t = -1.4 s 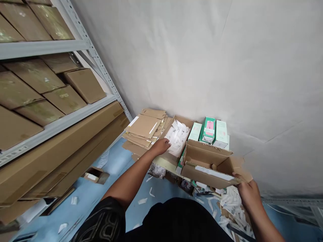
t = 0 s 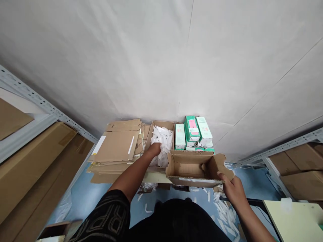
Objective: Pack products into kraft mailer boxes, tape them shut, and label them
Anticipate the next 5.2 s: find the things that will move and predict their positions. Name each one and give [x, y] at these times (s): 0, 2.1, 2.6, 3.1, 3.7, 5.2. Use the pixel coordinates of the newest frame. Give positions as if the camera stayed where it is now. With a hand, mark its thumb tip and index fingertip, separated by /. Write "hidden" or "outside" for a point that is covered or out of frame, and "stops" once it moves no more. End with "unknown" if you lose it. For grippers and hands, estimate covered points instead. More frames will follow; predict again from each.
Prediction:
kraft mailer box: [194, 169] outside outside outside outside outside
bunch of white paper strips: [158, 145] outside outside outside outside hidden
left hand: [166, 146]/[164, 142] outside/[322, 227] outside outside outside outside
right hand: [218, 172]/[215, 172] outside outside outside outside outside

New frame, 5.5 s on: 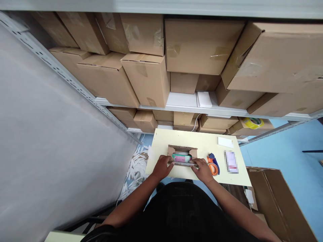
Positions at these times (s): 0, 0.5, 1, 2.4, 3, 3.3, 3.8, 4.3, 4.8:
kraft mailer box: [182, 156] [183, 157] [183, 156] [175, 159] [173, 160] [177, 159] [173, 160] stops
blue and orange tape dispenser: [213, 165] [213, 165] [211, 162] [182, 155] [183, 155] [191, 153] [181, 155] [178, 156] [187, 155]
left hand: [173, 163]/[173, 159] [172, 153]/[174, 145] [172, 158]/[175, 154] [171, 154]/[174, 155] [171, 150]/[173, 152] [172, 157]/[175, 152] [168, 151]/[172, 153] [171, 152]/[172, 155] [158, 153]/[161, 153]
right hand: [192, 165]/[191, 161] [193, 161]/[196, 157] [210, 164]/[213, 159] [186, 159]/[182, 147] [187, 159]/[185, 148] [193, 157]/[192, 146] [187, 160]/[181, 149] [186, 160]/[179, 149] [195, 160]/[189, 150]

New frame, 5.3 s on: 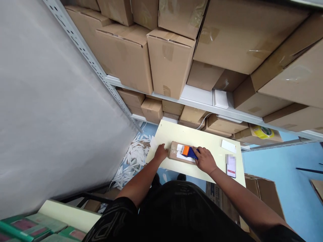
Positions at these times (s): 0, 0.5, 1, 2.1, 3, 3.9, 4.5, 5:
kraft mailer box: [181, 153] [185, 154] [190, 153] [188, 153] [185, 152] [189, 147] [188, 145] [188, 145]
blue and orange tape dispenser: [189, 152] [190, 152] [222, 162] [213, 167] [209, 163] [210, 161] [210, 160] [207, 174]
left hand: [168, 147]/[166, 143] [180, 160]/[178, 145] [180, 160]/[178, 145] [179, 160]/[178, 144] [171, 161]/[171, 149] [178, 147]/[177, 148] [189, 156]/[188, 157] [208, 165]/[205, 166]
right hand: [196, 158]/[193, 147] [197, 158]/[193, 147] [228, 168]/[222, 157] [216, 168]/[215, 161] [196, 170]/[197, 157] unknown

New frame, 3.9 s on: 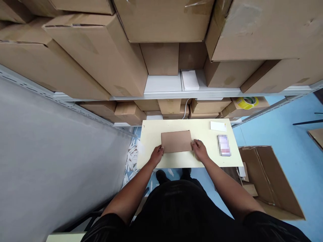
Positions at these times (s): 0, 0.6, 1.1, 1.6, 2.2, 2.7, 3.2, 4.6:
kraft mailer box: [176, 142] [176, 139] [176, 139] [176, 139] [176, 139] [175, 144] [170, 149] [176, 141]
blue and orange tape dispenser: [201, 149] [201, 148] [198, 164] [204, 162] [189, 169] [189, 168] [183, 168] [191, 156]
left hand: [164, 146]/[165, 146] [173, 153]/[174, 154] [196, 156]/[193, 158] [203, 150]/[201, 151] [194, 144]/[193, 141] [187, 135]/[188, 131] [156, 161]/[165, 145] [182, 161]/[180, 146]

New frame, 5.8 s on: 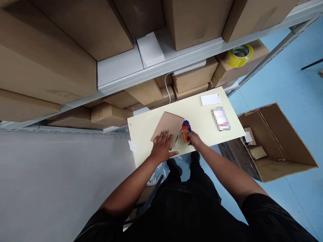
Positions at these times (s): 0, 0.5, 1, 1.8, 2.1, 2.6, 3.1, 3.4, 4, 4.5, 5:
kraft mailer box: [168, 130] [165, 129] [165, 131] [163, 134] [168, 132] [161, 132] stops
blue and orange tape dispenser: [185, 132] [185, 134] [185, 139] [183, 143] [182, 144] [180, 132] [183, 157] [186, 154] [170, 166] [197, 144] [197, 134]
left hand: [176, 152]/[172, 134] [175, 146]/[172, 132] [177, 148]/[171, 134] [177, 140]/[170, 126] [180, 148]/[173, 133] [173, 147]/[170, 133] unknown
right hand: [185, 134]/[185, 133] [186, 138]/[186, 131] [185, 141]/[183, 138] unknown

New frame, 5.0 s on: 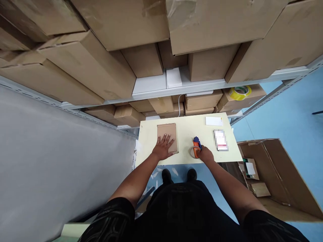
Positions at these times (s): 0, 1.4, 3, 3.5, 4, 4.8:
blue and orange tape dispenser: [196, 148] [146, 85] stops
right hand: [199, 150]/[200, 149] [148, 84]/[151, 79] [183, 127]/[183, 134] [185, 140]/[186, 145] [192, 149]/[193, 154] [191, 140]/[191, 143]

